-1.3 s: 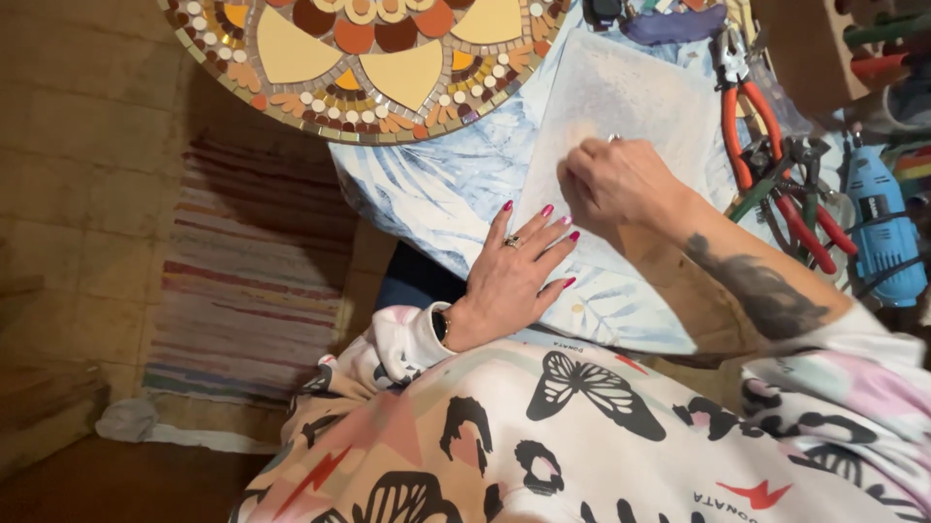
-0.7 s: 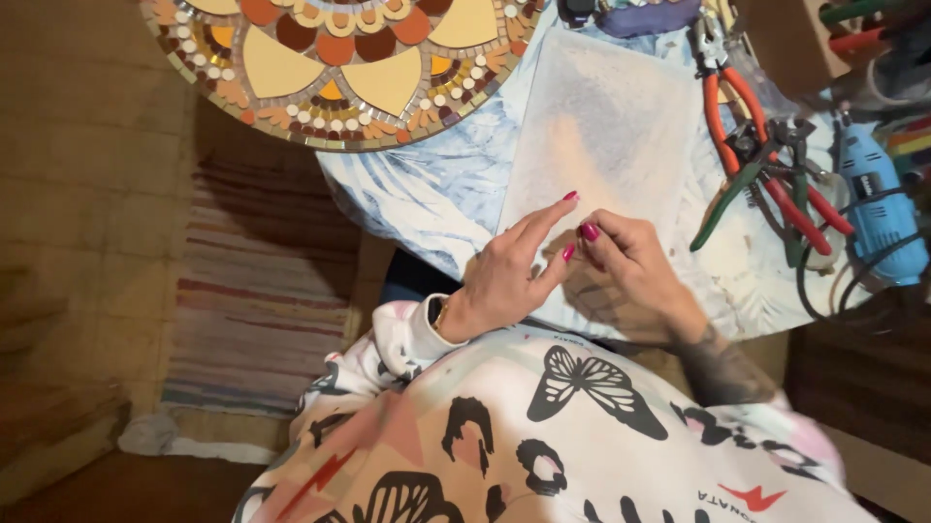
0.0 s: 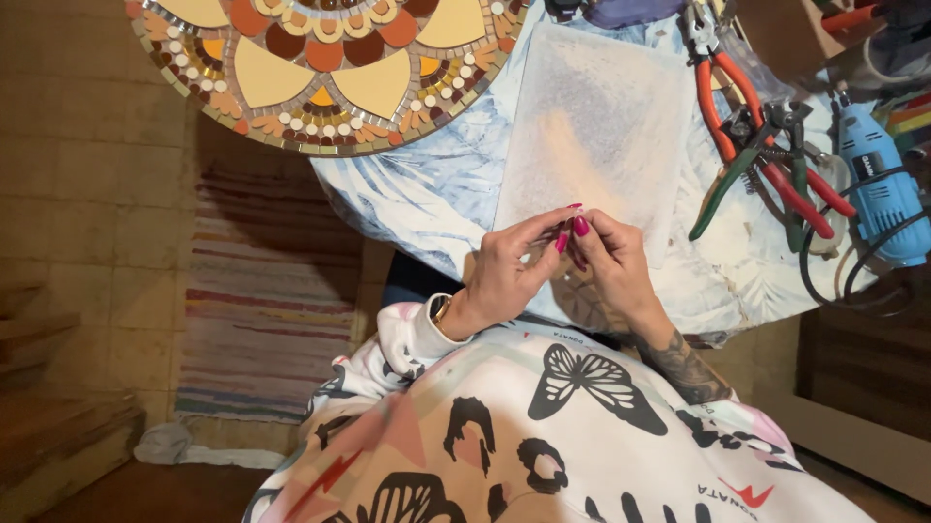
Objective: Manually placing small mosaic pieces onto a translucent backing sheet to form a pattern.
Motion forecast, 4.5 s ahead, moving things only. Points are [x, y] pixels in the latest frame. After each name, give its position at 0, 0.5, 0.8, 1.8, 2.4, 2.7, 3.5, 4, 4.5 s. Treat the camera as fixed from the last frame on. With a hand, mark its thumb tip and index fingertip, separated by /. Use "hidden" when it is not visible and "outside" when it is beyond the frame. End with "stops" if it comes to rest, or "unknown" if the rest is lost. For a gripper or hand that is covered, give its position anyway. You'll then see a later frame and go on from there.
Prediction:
small dark brown mosaic tile: [572, 225] hidden hidden [573, 225] [574, 231] [572, 232] [552, 239] [565, 252] [558, 245]
left hand: [556, 244]/[571, 207] [562, 272]/[564, 231] [556, 281]/[561, 236] [562, 245]/[579, 205] [563, 248]/[580, 215] [565, 252]/[578, 215] [545, 259]/[564, 221] [547, 260]/[565, 227] [550, 258]/[567, 228]
right hand: [579, 226]/[564, 236] [605, 230]/[618, 233] [553, 143]/[568, 150] [584, 226]/[568, 232] [584, 231]/[572, 243] [579, 234]/[564, 242] [569, 263]/[553, 248] [584, 252]/[557, 249] [567, 245]/[549, 250]

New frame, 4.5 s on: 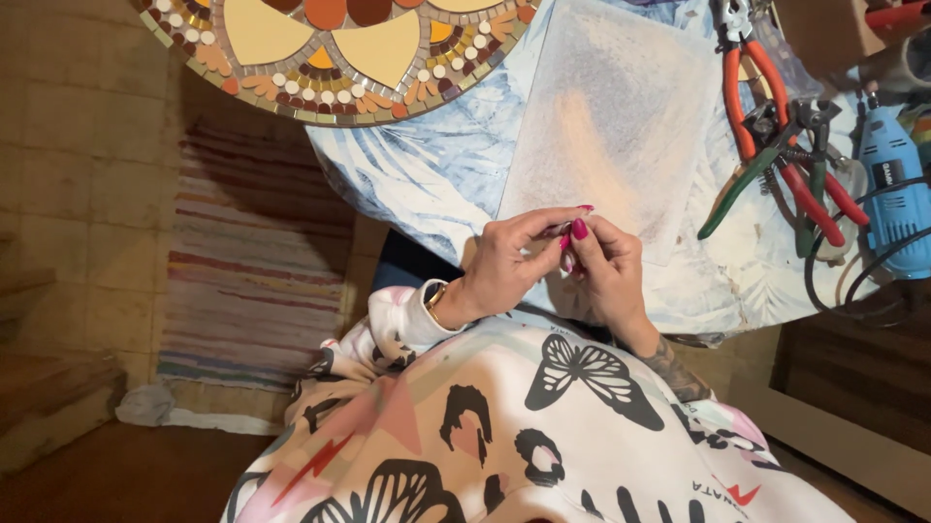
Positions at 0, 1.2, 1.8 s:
left hand: [563, 242]/[582, 210] [564, 270]/[573, 225] [561, 276]/[569, 228]
right hand: [579, 229]/[560, 232] [606, 216]/[614, 218] [600, 207]/[614, 214]

